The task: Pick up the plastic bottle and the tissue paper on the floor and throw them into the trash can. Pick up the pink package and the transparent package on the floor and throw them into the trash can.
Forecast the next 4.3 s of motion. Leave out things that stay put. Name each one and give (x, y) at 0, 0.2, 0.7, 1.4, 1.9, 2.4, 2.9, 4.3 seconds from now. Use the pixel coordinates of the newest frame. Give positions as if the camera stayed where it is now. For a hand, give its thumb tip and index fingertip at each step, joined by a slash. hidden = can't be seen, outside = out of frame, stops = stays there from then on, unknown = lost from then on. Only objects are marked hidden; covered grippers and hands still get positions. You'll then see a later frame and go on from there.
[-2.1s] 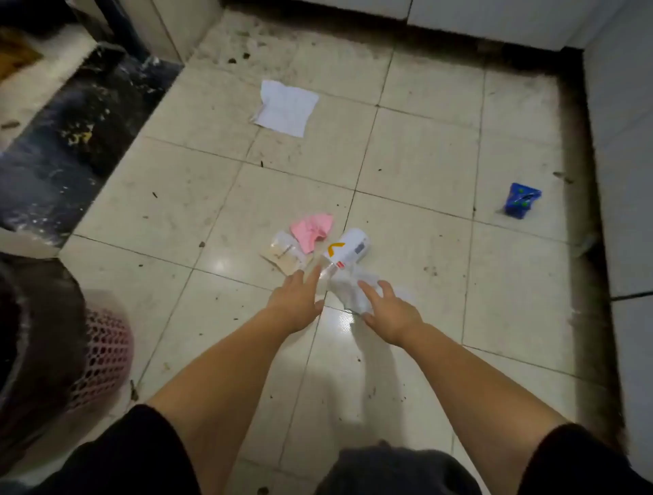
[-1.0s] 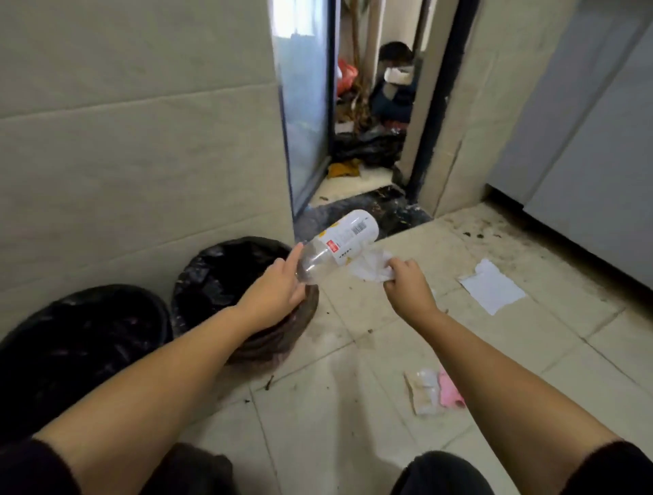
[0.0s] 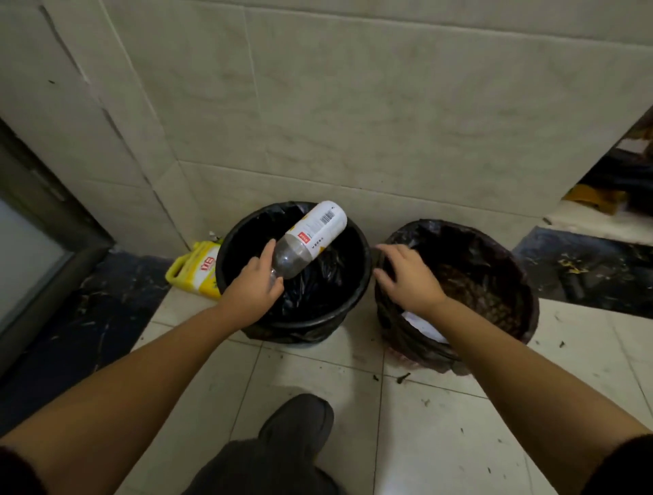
clear plastic bottle with white label: (309, 238) (297, 266) (306, 300) hidden hidden hidden hidden hidden
pink package: outside outside outside outside outside outside outside (470, 335)
small transparent wrapper: outside outside outside outside outside outside (618, 415) hidden
left hand: (281, 279)/(270, 239) (274, 284)/(266, 251) (290, 299)/(286, 294) (452, 255)/(464, 243) outside outside (618, 406)/(629, 391) (583, 319)/(576, 300)
right hand: (375, 269)/(376, 245) (331, 330)/(324, 303) (330, 316)/(324, 304) (498, 300)/(497, 286) outside outside outside (652, 345)/(644, 328)

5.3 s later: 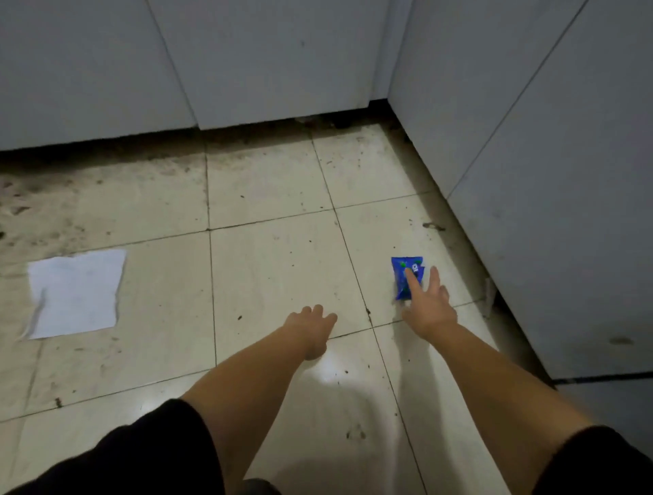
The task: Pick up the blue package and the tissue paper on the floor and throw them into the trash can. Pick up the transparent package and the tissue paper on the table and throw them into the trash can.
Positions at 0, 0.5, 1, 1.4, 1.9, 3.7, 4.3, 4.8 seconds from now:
blue package: (407, 276) (423, 270) (290, 222) (186, 245) (179, 233) outside hidden hidden
square white tissue paper: (77, 293) (77, 293) (77, 293) (88, 282) (118, 287) outside hidden hidden
left hand: (318, 334)/(330, 314) (318, 315)/(339, 294) (198, 270)/(205, 246) (112, 296)/(95, 276) (83, 282)/(99, 276) unknown
right hand: (407, 305)/(407, 268) (413, 292)/(411, 286) (273, 237)/(281, 235) (175, 264)/(183, 259) (167, 254)/(177, 250) outside unknown

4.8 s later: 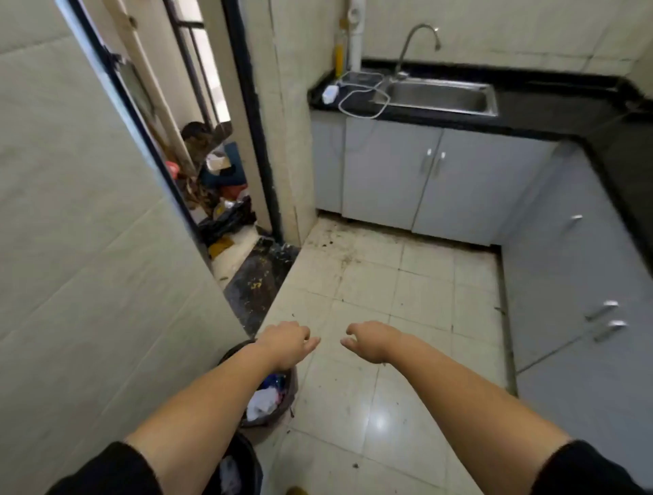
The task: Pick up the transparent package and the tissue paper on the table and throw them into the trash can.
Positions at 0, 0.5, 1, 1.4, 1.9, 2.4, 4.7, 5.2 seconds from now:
flat transparent plastic bag: hidden outside outside outside outside outside (254, 393) (261, 362)
long creased white tissue paper: hidden outside outside outside outside outside hidden (263, 343)
left hand: (319, 335)/(304, 340) (634, 450)/(591, 430) outside outside outside outside (274, 389)/(264, 392) (252, 350)/(251, 349)
right hand: (341, 337)/(351, 331) outside outside outside outside outside unknown

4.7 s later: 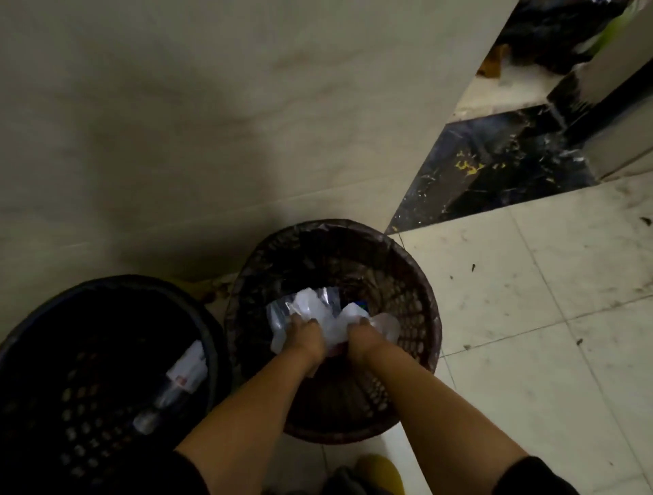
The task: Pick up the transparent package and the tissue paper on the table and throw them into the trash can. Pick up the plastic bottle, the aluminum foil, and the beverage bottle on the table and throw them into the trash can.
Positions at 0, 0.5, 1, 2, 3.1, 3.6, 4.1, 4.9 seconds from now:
flat transparent plastic bag: (296, 314) (316, 348) stops
left hand: (325, 345)/(310, 327) (360, 339)/(357, 309) unknown

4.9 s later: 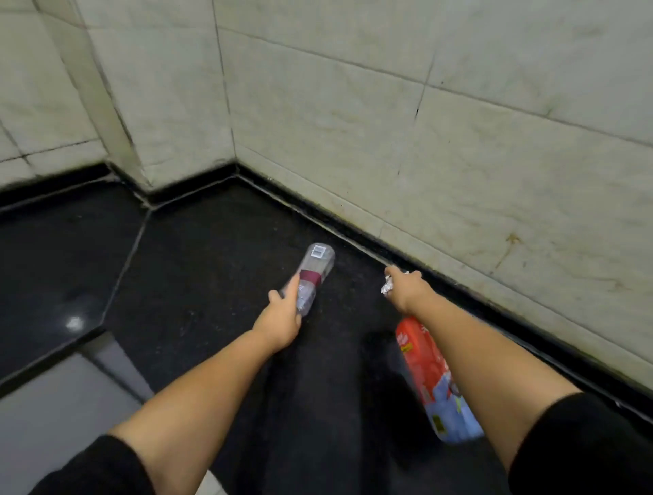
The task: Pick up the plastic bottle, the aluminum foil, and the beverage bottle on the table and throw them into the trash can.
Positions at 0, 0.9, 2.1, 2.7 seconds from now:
red and blue beverage bottle: (436, 378) outside hidden hidden
crumpled aluminum foil: (389, 285) outside hidden hidden
right hand: (386, 289)/(387, 276) outside unknown

